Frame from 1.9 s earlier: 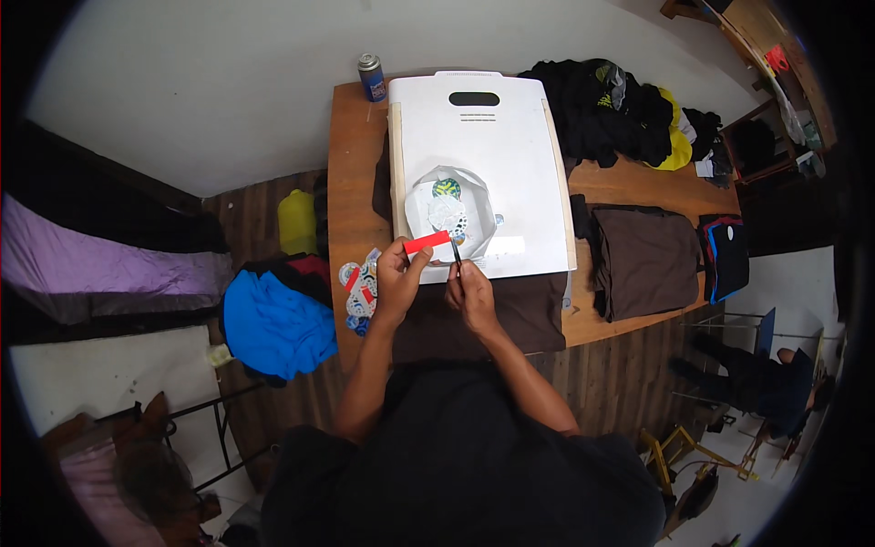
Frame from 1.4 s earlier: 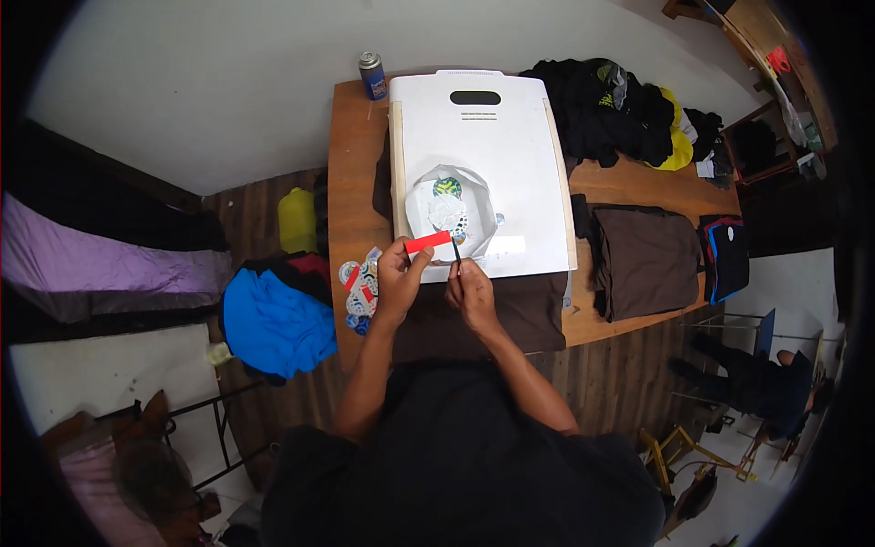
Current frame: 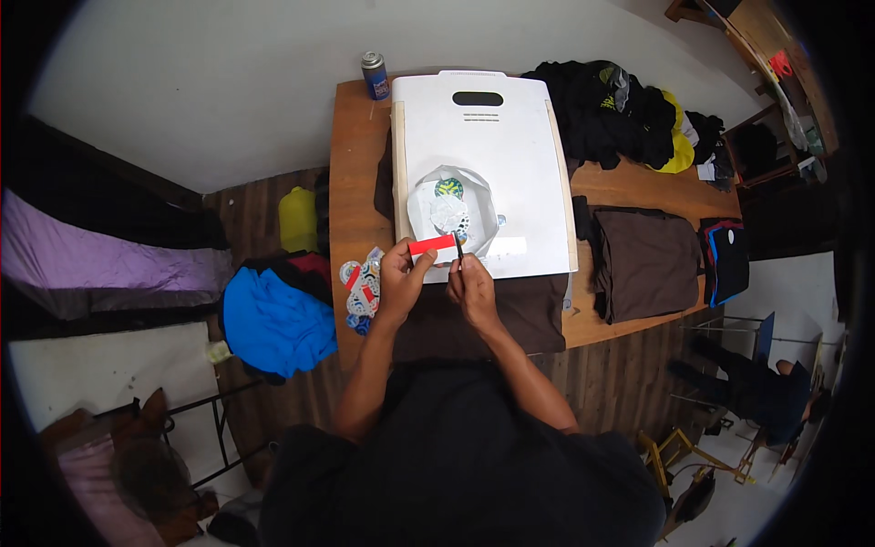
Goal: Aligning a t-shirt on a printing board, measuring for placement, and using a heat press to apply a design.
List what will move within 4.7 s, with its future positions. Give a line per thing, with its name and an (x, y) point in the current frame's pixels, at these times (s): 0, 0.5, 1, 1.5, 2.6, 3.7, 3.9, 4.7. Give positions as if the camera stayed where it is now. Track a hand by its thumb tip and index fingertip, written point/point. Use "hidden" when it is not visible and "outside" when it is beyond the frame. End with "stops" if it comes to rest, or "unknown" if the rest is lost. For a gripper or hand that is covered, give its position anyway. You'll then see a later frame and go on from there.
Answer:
right hand: (460, 255)/(444, 268) (456, 246)/(450, 255) (439, 262)/(438, 267) (447, 254)/(446, 258) (459, 268)/(443, 284) (458, 269)/(443, 286) unknown

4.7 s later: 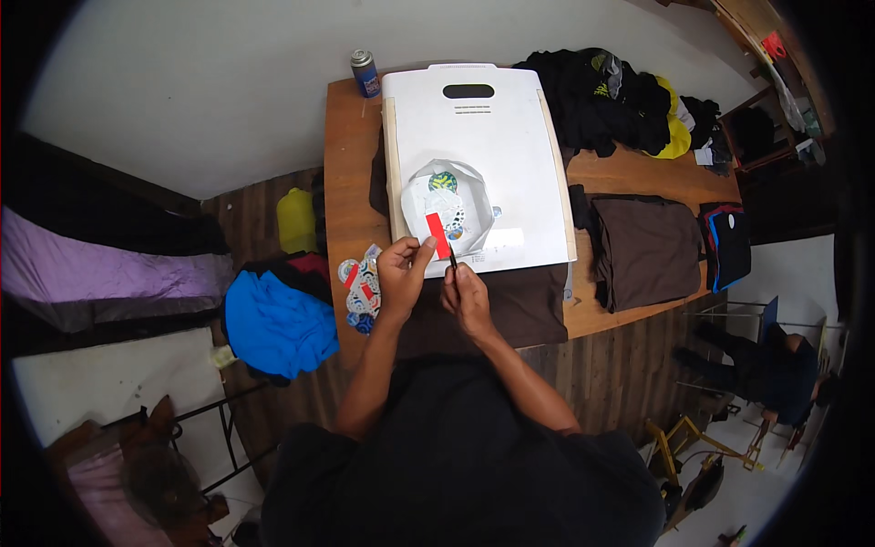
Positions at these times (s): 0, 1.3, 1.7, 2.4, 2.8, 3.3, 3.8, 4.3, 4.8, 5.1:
right hand: (456, 263)/(441, 280) (456, 257)/(440, 271) (457, 254)/(441, 269) (458, 249)/(442, 264) (445, 252)/(443, 257) (446, 254)/(443, 259) (461, 250)/(442, 268) stops

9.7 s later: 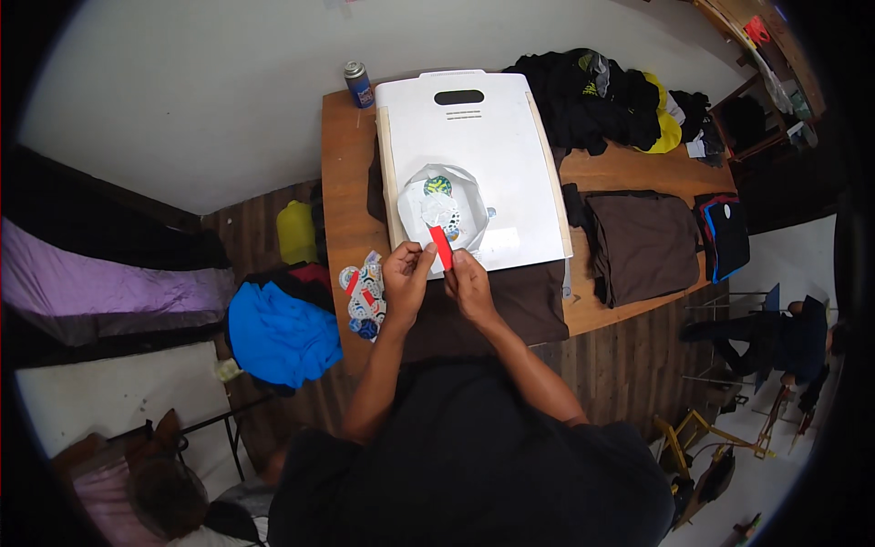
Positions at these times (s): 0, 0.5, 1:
red and white flag patch: (436, 249) (423, 240) (381, 224)
small scissors: (451, 252) (460, 239) (465, 263)
left hand: (424, 243)/(425, 247) (411, 234)/(414, 238) (368, 224)/(369, 223)
right hand: (453, 248)/(443, 267) (463, 242)/(449, 260) (468, 264)/(456, 282)

